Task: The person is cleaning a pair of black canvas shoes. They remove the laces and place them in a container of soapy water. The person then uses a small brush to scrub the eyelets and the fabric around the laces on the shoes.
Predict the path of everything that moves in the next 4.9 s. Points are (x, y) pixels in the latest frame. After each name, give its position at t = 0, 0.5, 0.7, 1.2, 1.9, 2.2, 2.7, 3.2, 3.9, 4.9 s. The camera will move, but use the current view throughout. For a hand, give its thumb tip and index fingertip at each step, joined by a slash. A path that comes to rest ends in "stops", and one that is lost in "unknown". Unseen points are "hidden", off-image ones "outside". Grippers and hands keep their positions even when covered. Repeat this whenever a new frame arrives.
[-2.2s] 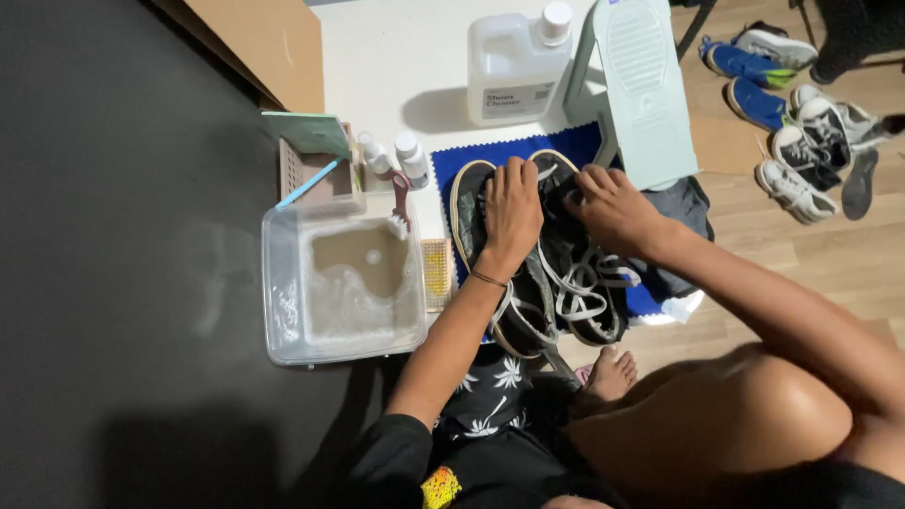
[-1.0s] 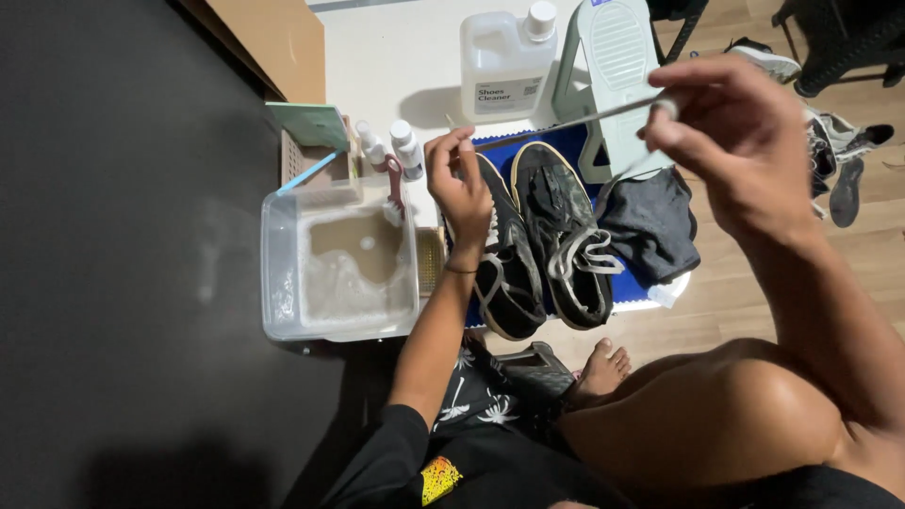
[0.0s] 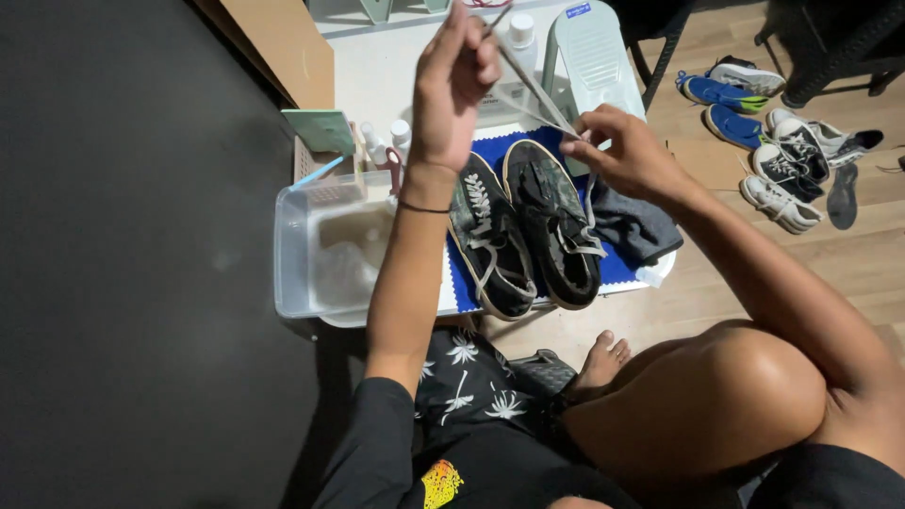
dirty white shoelace: (544, 102) (551, 128) (585, 124) (507, 139) (512, 169) (513, 181) (415, 160) (346, 202) (331, 237) (337, 247)
dirty white shoelace: (479, 209) (479, 209) (479, 209) (479, 209) (479, 209) (479, 209) (479, 209) (479, 209) (479, 209) (445, 207)
left hand: (454, 25)/(480, 53) (536, 98)/(570, 109) (579, 121)/(598, 133) (444, 58)/(478, 68) (563, 174)/(555, 224) (516, 142)/(507, 158) (374, 118)/(378, 139) (331, 181)/(327, 191) (381, 249)/(372, 217) (487, 243)/(478, 231)
right hand: (565, 148)/(576, 154) (575, 136)/(557, 117) (620, 88)/(598, 37) (528, 210)/(524, 226) (545, 196)/(495, 159) (521, 216)/(526, 225) (488, 195)/(483, 200) (485, 188)/(476, 186) (479, 198)/(474, 198) (499, 225)/(495, 221)

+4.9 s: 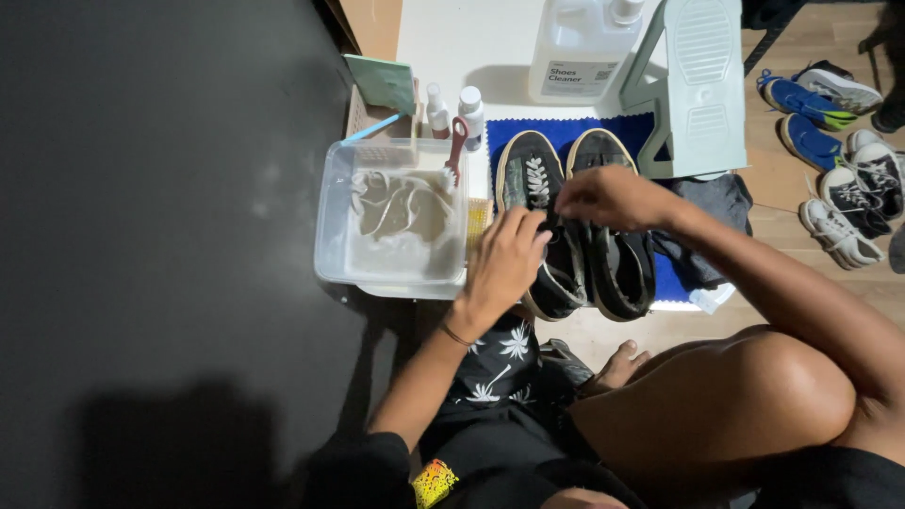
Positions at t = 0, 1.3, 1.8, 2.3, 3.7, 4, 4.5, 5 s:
dirty white shoelace: (537, 191) (539, 195) (537, 207) (537, 201) (544, 204) (552, 207) (551, 203) (542, 198)
left hand: (550, 233)/(542, 217) (563, 257)/(557, 251) (494, 276)/(502, 274) (515, 262)/(517, 250) (562, 259)/(560, 252) (583, 271)/(604, 250) (548, 258)/(529, 195) (553, 254)/(533, 189)
right hand: (566, 216)/(561, 210) (556, 250)/(540, 229) (550, 254)/(535, 249) (551, 260)/(533, 259) (570, 262)/(561, 258) (580, 192)/(566, 203) (643, 119)/(634, 127) (563, 252)/(556, 217)

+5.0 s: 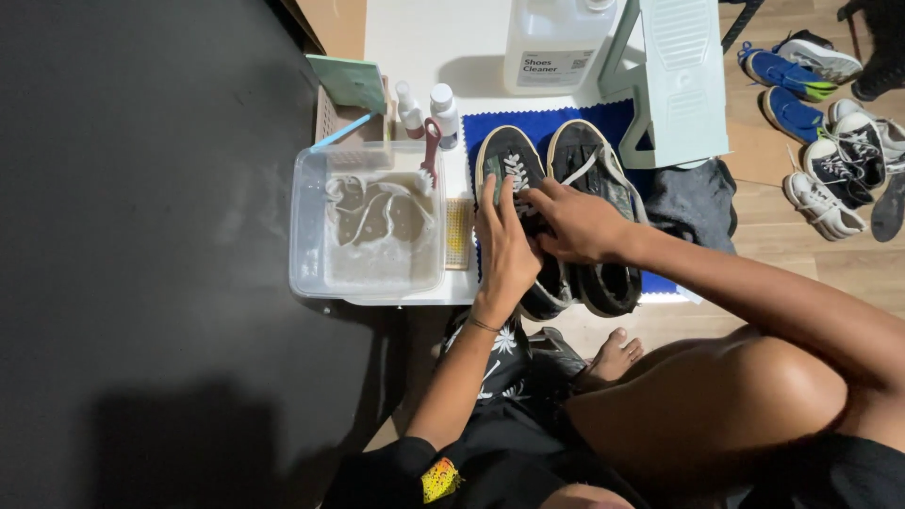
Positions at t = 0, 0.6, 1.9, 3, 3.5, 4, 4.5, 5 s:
left hand: (535, 242)/(510, 178) (512, 240)/(500, 190) (514, 228)/(531, 210) (520, 206)/(522, 213) (529, 207)/(529, 210) (501, 204)/(511, 215) (521, 210)/(522, 218) (525, 211)/(523, 219)
right hand: (545, 239)/(537, 204) (564, 213)/(548, 190) (555, 219)/(548, 214) (553, 219)/(535, 208) (555, 215)/(539, 211) (551, 223)/(548, 221) (550, 223)/(541, 222) (552, 221)/(552, 220)

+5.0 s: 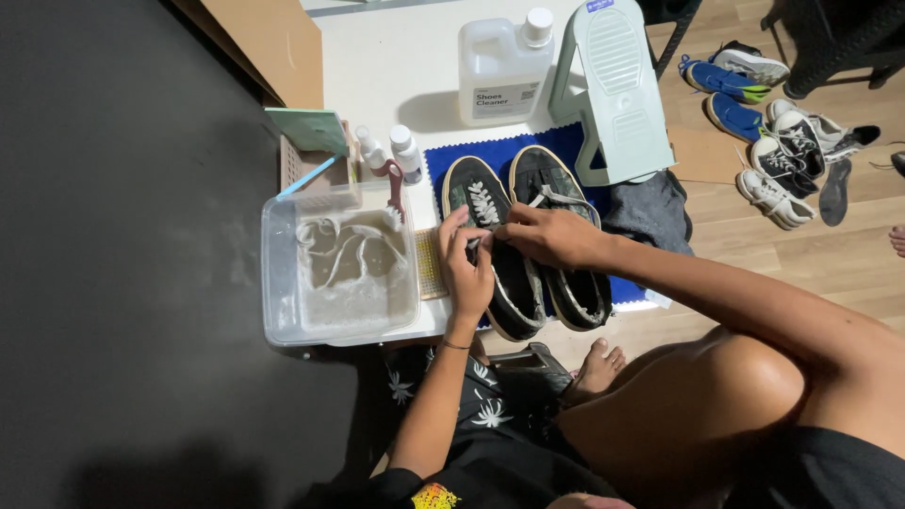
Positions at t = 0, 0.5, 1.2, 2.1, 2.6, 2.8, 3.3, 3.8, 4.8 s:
left hand: (486, 232)/(486, 240) (497, 238)/(491, 232) (489, 233)/(492, 239) (476, 256)/(478, 256) (489, 238)/(488, 249) (461, 257)/(461, 258) (458, 251)/(463, 246) (475, 231)/(480, 241) (492, 268)/(483, 242)
right hand: (514, 238)/(514, 237) (513, 239)/(512, 237) (515, 236)/(517, 238) (516, 238)/(515, 238) (515, 238)/(514, 235) (515, 237)/(511, 236) (514, 235)/(515, 235) (514, 235)/(516, 235) (504, 229)/(498, 228)

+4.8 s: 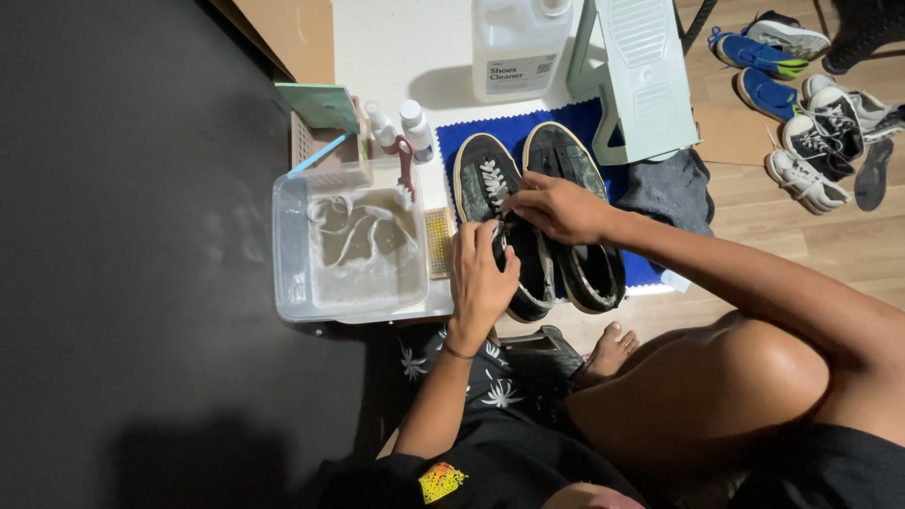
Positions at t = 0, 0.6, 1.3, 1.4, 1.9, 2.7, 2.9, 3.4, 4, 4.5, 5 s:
left hand: (507, 250)/(498, 224) (500, 239)/(497, 212) (500, 224)/(507, 213) stops
right hand: (519, 210)/(513, 210) (523, 215)/(523, 211) (517, 212)/(518, 204) (518, 217)/(518, 205) (519, 220)/(520, 205) (517, 208)/(504, 202) (527, 201)/(529, 198) (520, 209)/(522, 202) (529, 180)/(527, 169) (586, 149)/(588, 145) (530, 193)/(533, 186)

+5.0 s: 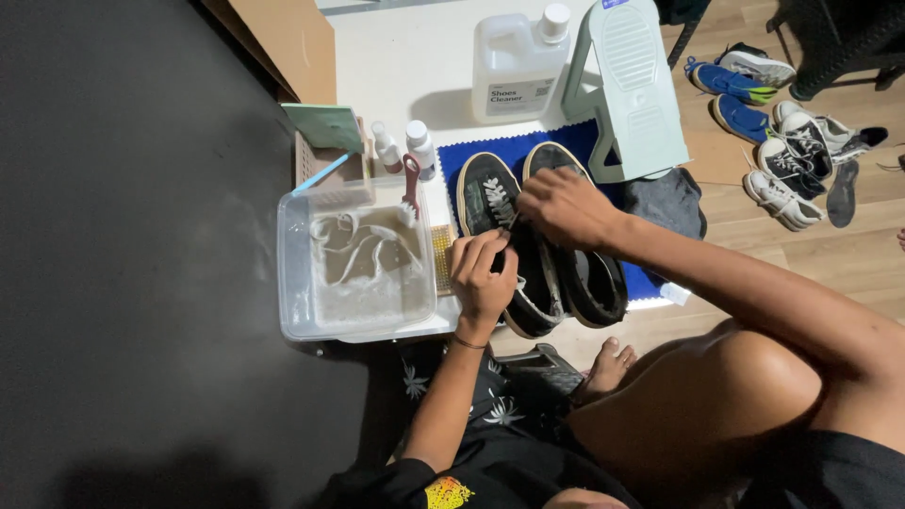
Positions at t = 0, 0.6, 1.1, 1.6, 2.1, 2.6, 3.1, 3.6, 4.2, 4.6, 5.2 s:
left hand: (504, 237)/(510, 237) (502, 233)/(505, 247) (507, 233)/(504, 230) (510, 240)/(510, 232) (509, 245)/(501, 218) (510, 245)/(505, 223) (498, 236)/(501, 235) (480, 234)/(489, 233) (479, 228)/(485, 228) (463, 227)/(470, 231) (477, 223)/(479, 223)
right hand: (528, 209)/(530, 203) (518, 217)/(525, 213) (513, 213)/(516, 207) (521, 226)/(526, 220) (554, 144)/(560, 137) (529, 233)/(531, 224) (528, 247)/(514, 236) (522, 238)/(512, 225) (523, 246)/(518, 231) stops

